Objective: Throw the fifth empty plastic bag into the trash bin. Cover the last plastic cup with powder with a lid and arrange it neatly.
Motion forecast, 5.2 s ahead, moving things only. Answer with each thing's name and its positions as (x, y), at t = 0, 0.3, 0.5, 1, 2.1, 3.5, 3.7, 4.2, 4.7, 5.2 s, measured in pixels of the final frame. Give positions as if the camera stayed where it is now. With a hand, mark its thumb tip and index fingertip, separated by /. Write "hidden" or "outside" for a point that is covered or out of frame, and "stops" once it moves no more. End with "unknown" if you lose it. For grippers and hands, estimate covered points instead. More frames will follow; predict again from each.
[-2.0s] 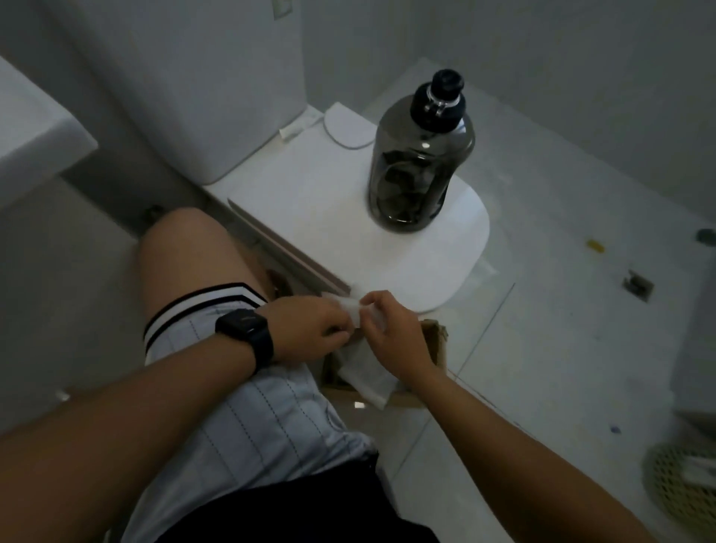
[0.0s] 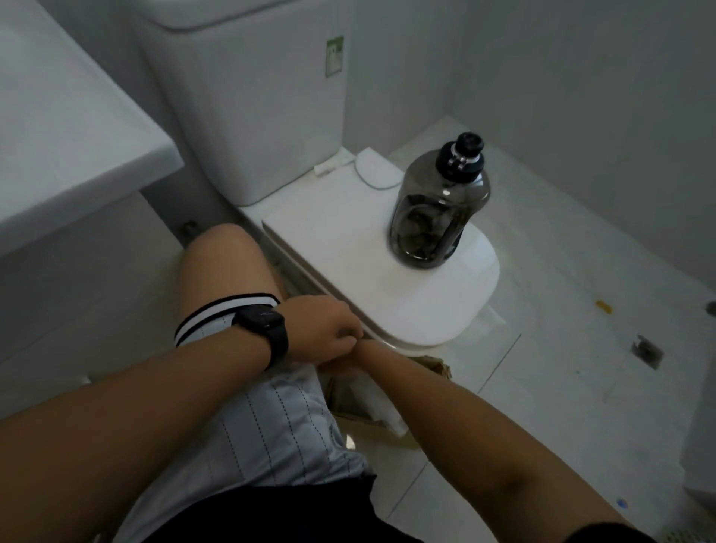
left hand: (354, 335)/(359, 338) (312, 297)/(324, 292) (247, 245)/(265, 232) outside outside outside outside outside outside outside

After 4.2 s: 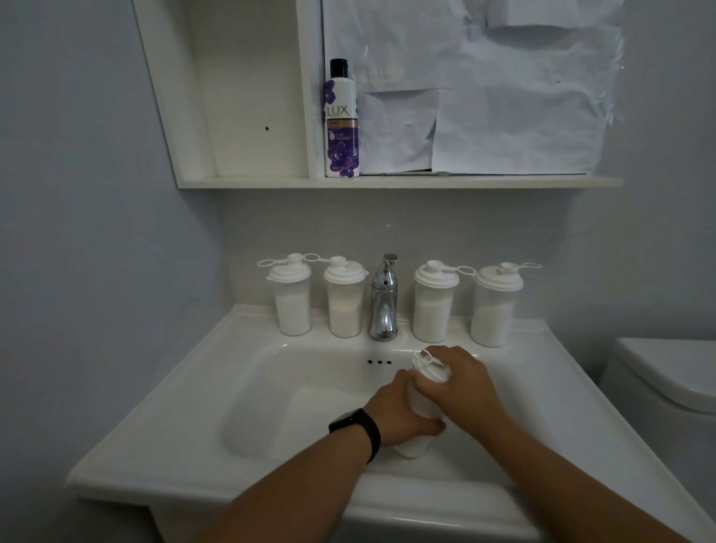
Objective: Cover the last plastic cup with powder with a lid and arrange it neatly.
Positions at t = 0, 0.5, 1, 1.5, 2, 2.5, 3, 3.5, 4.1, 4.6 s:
translucent plastic cup with powder: (420, 421) (416, 401) (414, 436) (416, 427) (408, 418) (410, 418) (410, 425) (407, 420) (307, 386) (230, 335)
white cup lid with loop: (432, 368) (449, 355) (426, 384) (431, 384) (408, 376) (414, 378) (416, 391) (409, 378) (307, 336) (228, 293)
left hand: (443, 427)/(420, 381) (436, 423)/(419, 384) (444, 447)/(437, 402) (433, 377)/(435, 375) (393, 357)/(407, 370) (399, 362)/(410, 372) (413, 375)/(417, 384) (401, 368)/(407, 384) (341, 365)/(330, 342) (259, 319)/(243, 295)
right hand: (411, 374)/(419, 357) (427, 355)/(432, 342) (405, 392)/(405, 367) (443, 347)/(412, 359) (425, 370)/(416, 380) (425, 359)/(408, 375) (425, 371)/(406, 384) (428, 363)/(412, 372) (331, 325)/(318, 333) (236, 283)/(227, 291)

